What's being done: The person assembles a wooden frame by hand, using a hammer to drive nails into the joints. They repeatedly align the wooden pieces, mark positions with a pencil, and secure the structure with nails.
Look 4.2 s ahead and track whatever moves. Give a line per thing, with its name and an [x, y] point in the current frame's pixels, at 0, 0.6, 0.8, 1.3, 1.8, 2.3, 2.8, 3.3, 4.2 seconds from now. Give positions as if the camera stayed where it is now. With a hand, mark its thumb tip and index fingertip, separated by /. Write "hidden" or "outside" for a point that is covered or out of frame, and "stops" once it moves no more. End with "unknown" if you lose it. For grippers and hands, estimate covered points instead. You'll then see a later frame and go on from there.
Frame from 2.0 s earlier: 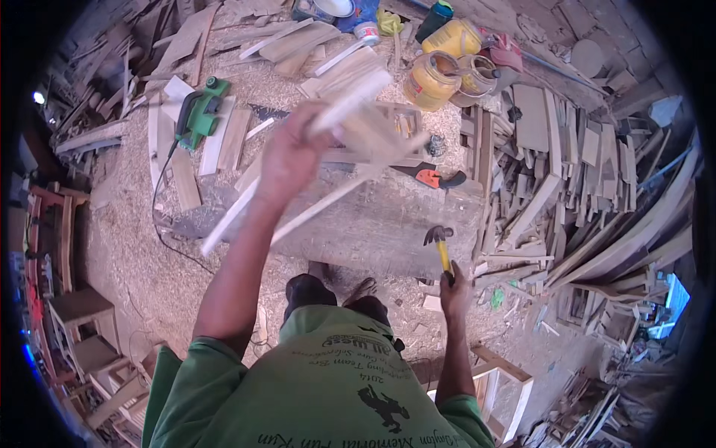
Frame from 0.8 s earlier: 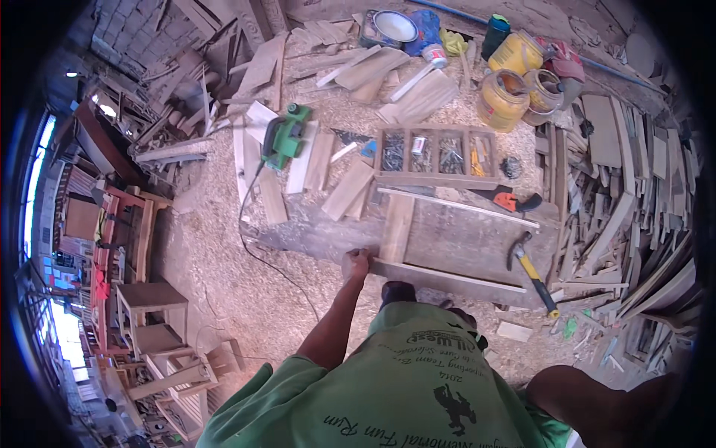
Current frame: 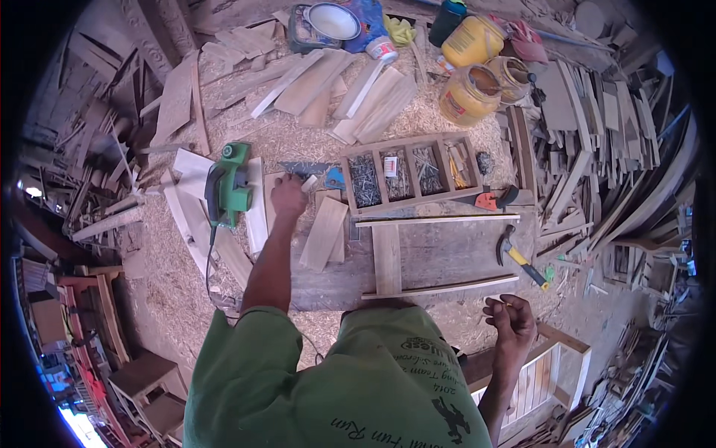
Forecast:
yellow pencil: [500, 302] [473, 287] [479, 290] [487, 254] [477, 257] [468, 260] [445, 221] [432, 223] [431, 223]
thin pale wooden strip: [308, 184] [298, 190] [352, 230] [466, 275] [440, 243] [439, 226] [429, 225] [424, 227] [423, 227]
left hand: [301, 190]/[297, 183] [278, 176]/[281, 170] [348, 229]/[348, 220] [449, 279]/[452, 268] [425, 240]/[425, 243] [413, 227]/[415, 228] [410, 226]/[416, 229] stops
right hand: [502, 304]/[503, 296] [486, 286]/[478, 278] [490, 288]/[482, 281] [484, 272]/[481, 260] [476, 246]/[475, 237] [462, 256]/[461, 254] [435, 222]/[434, 219] [425, 225]/[424, 221] [426, 227]/[423, 222]

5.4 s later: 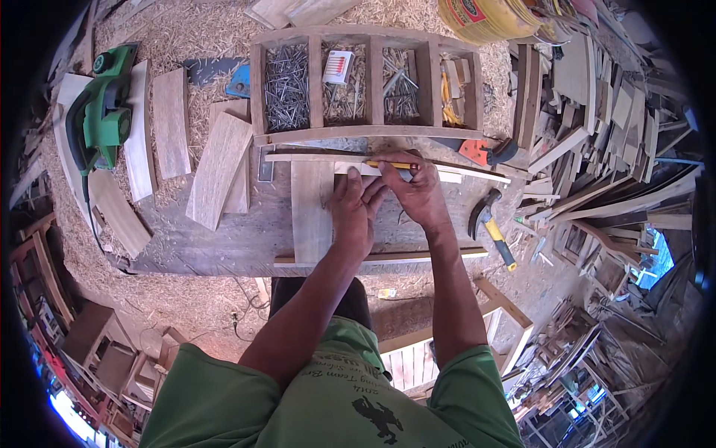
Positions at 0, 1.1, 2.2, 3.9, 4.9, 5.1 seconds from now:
yellow pencil: [394, 165] [382, 231] [367, 276] hidden hidden hidden
thin pale wooden strip: [380, 171] [367, 243] [387, 239] [159, 170] stops
short flat wooden slat: [218, 169] [218, 169] [218, 169] [220, 164] [380, 202] [385, 223]
left hand: [352, 169]/[367, 167] [336, 238]/[335, 229] [335, 232]/[338, 228] [245, 192]/[213, 176] [386, 203]/[339, 188] [378, 182]/[345, 150]
right hand: [383, 166]/[379, 157] [385, 249]/[377, 237] [363, 271]/[359, 262] unknown

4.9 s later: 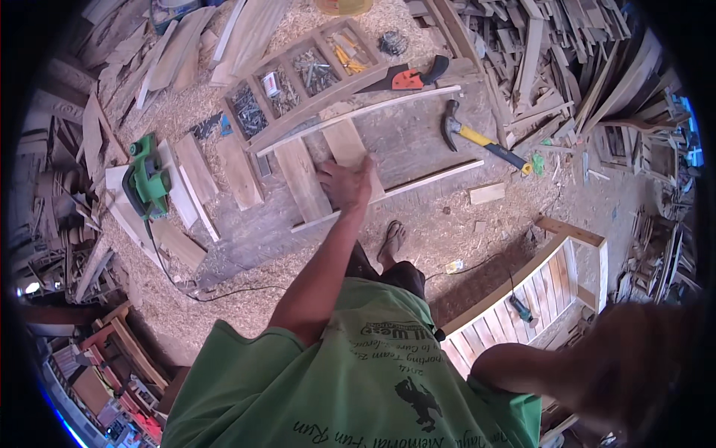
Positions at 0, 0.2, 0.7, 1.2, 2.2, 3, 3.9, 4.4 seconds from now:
wooden frame of two long rails and a crosspiece: [360, 112] [360, 112] [375, 112] [428, 146] [404, 156] [439, 152] [426, 156] [426, 163]
short flat wooden slat: [351, 155] [354, 165] [346, 172] [359, 170] [389, 187] [370, 166] [361, 171] [356, 179]
left hand: [369, 159]/[329, 165] [347, 143]/[312, 133] [326, 142]/[316, 126] [354, 164]/[351, 153] [376, 160]/[369, 157] [374, 184]/[374, 163] [359, 191]/[358, 165] [359, 189]/[355, 171]
right hand: [630, 373]/[660, 323] [411, 187]/[415, 163] [363, 215]/[373, 188] [374, 183]/[382, 166] [392, 194]/[389, 178] [361, 175]/[360, 160] [364, 179]/[361, 161] [365, 172]/[365, 148]

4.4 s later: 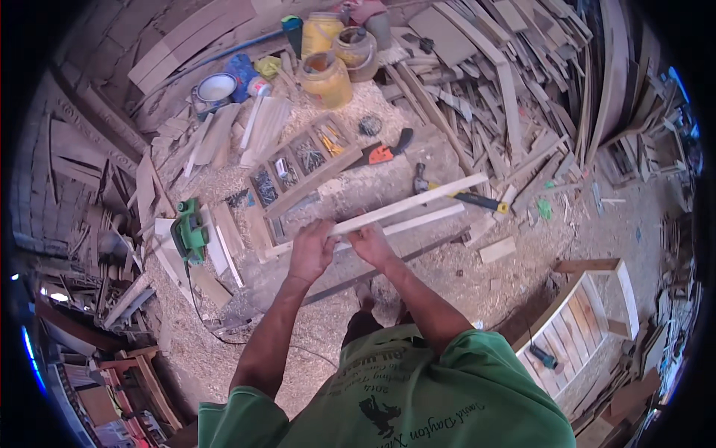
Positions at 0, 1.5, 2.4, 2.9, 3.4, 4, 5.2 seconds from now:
claw hammer with yellow and black handle: [453, 194] [387, 237] [351, 227] [367, 231] [358, 266] [325, 276] [363, 257]
wooden frame of two long rails and a crosspiece: [380, 213] [359, 234] [347, 238] [347, 238] [356, 228] [355, 228] [355, 220]
left hand: [337, 240]/[333, 226] [348, 249]/[350, 236] [260, 182]/[260, 180] [306, 230]/[308, 227] [334, 227]/[338, 221] [339, 226]/[341, 221] [338, 234]/[334, 218]
right hand: [349, 231]/[351, 213] [388, 245]/[396, 250] [375, 234]/[383, 245] [366, 225]/[382, 217] [370, 259]/[381, 223] [366, 264]/[349, 231] [380, 258]/[378, 224]

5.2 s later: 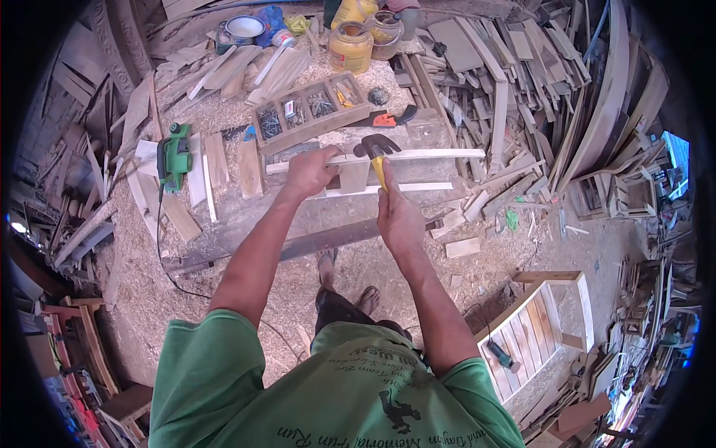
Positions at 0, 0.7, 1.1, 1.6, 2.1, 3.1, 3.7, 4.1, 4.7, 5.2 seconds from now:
claw hammer with yellow and black handle: [380, 174] [345, 225] [342, 215] [363, 229] [448, 129] [395, 180] [397, 170] [383, 190] [406, 181] [389, 175]
wooden frame of two long rails and a crosspiece: [364, 158] [373, 155] [376, 157] [378, 160] [369, 166] [370, 166] [368, 168] [364, 170] [391, 172] [391, 172]
left hand: [339, 173]/[338, 158] [337, 169]/[339, 157] [337, 171]/[339, 158] [342, 172]/[341, 160] [345, 177]/[342, 167] [348, 180]/[348, 165] [342, 178]/[338, 169] [344, 182]/[342, 173] [276, 132]/[275, 133] [259, 128]/[258, 128]
right hand: [382, 194]/[389, 160] [347, 229]/[352, 222] [342, 224]/[347, 209] [359, 238]/[365, 211] [406, 162]/[445, 109] [392, 196]/[402, 162] [389, 194]/[398, 157] [378, 209]/[383, 176] [392, 183]/[404, 181] [379, 178]/[393, 175]

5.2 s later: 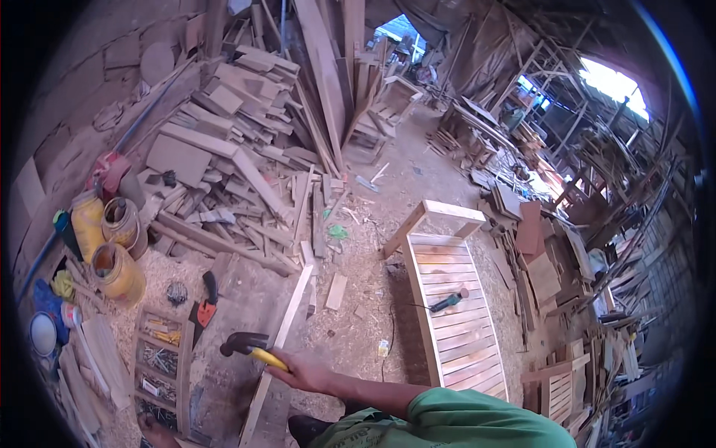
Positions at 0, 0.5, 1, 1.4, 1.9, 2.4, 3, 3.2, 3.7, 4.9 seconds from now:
claw hammer with yellow and black handle: [268, 358] [253, 360] [257, 354] [263, 356] [285, 374] [310, 360] [334, 363] [303, 344] [259, 347] [296, 347]
wooden frame of two long rails and a crosspiece: [277, 342] [277, 342] [277, 342] [256, 367] [255, 367] [252, 365] [261, 361] [281, 369] [286, 379] [251, 353]
short flat wooden slat: [260, 389] [260, 389] [260, 389] [260, 382] [261, 378] [259, 377] [262, 380] hidden hidden [258, 374]
left hand: [146, 412]/[145, 412] [123, 413]/[119, 406] [239, 402]/[233, 400] [252, 382]/[248, 377] [255, 380]/[249, 378] [257, 379]/[244, 372] [262, 383]/[249, 378] [278, 391]/[265, 385] [291, 395]/[277, 387] [252, 370]/[242, 365]
right hand: [269, 371]/[269, 353] [266, 372]/[258, 355] [260, 365]/[263, 353] [271, 365]/[257, 345] [317, 375]/[286, 366] [327, 366]/[304, 348] [348, 368]/[326, 350] [319, 354]/[291, 330] [272, 351]/[249, 349] [312, 353]/[289, 327]

